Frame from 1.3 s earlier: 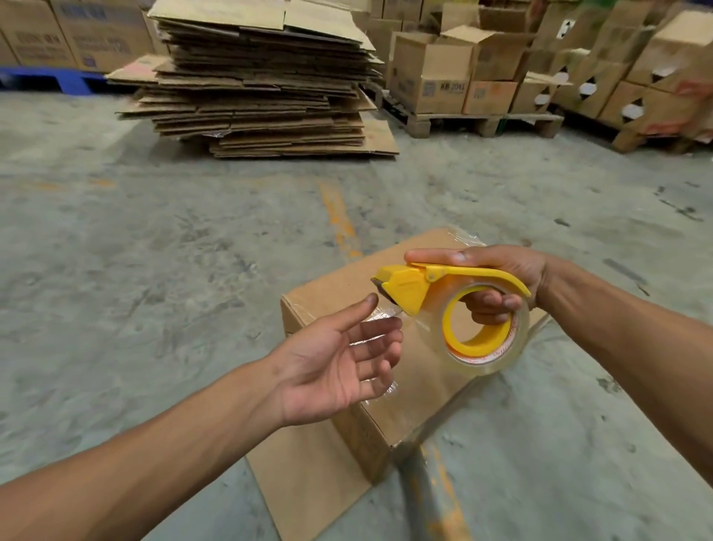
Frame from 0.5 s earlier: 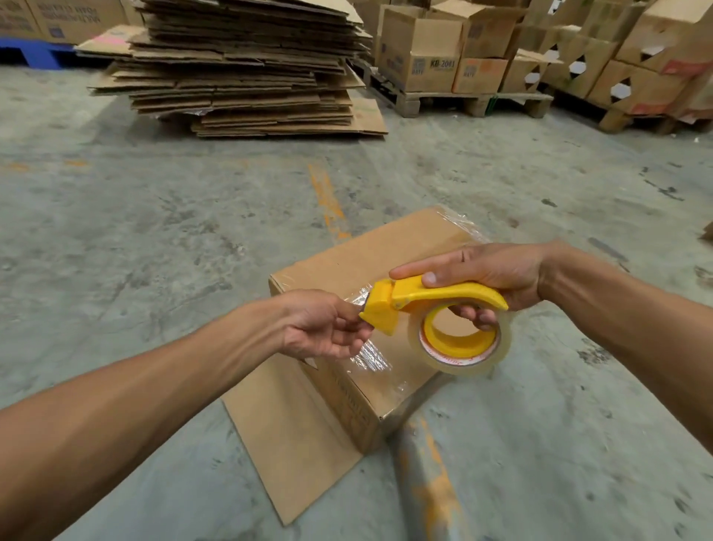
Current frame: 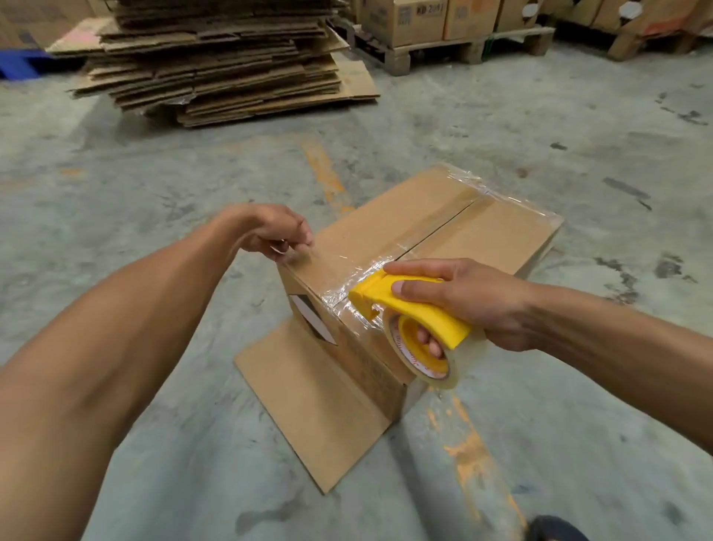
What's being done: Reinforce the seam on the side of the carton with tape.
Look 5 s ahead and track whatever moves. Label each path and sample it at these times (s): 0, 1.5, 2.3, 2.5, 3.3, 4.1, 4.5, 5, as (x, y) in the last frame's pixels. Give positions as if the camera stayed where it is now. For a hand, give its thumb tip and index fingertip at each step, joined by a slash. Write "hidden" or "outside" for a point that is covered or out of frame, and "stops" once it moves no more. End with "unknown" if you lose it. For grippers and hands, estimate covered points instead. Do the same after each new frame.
yellow tape dispenser with clear tape roll: (418, 320) (355, 292) (354, 294) (355, 295) (435, 371) (418, 350) (434, 360) (460, 387)
left hand: (300, 240)/(311, 245) (287, 249)/(291, 253) (277, 232)/(298, 234) (280, 235)/(307, 242) (306, 270)/(322, 248) (367, 308)/(391, 291) (361, 290)/(383, 272) (373, 295)/(388, 268)
right hand: (390, 285)/(377, 266) (325, 263)/(319, 246) (322, 264)/(317, 249) (324, 264)/(319, 249) (401, 336)/(389, 313) (390, 320)/(379, 297) (408, 335)/(398, 309) (433, 353)/(419, 331)

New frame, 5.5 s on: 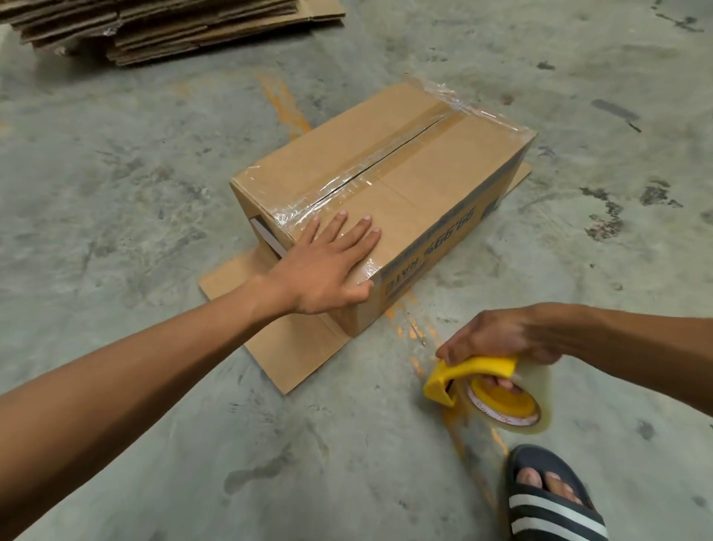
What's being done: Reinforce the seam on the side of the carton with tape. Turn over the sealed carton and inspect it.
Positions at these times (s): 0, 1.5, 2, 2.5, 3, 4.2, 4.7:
yellow tape dispenser with clear tape roll: (490, 388) (329, 405) (329, 405) (329, 405) hidden hidden hidden
brown cardboard carton with blue print: (381, 201) (328, 210) (329, 217) (326, 219) (209, 156) (218, 200) (211, 182)
left hand: (371, 281)/(376, 224) (230, 271)/(224, 236) (213, 209)/(179, 191) (204, 212)/(164, 197) (35, 176)/outside (13, 193)/outside outside
right hand: (445, 358)/(440, 364) (300, 373)/(271, 366) (404, 148)/(407, 129) (395, 145)/(409, 120) (328, 77)/(354, 19) (330, 75)/(339, 63) (325, 69)/(327, 41)

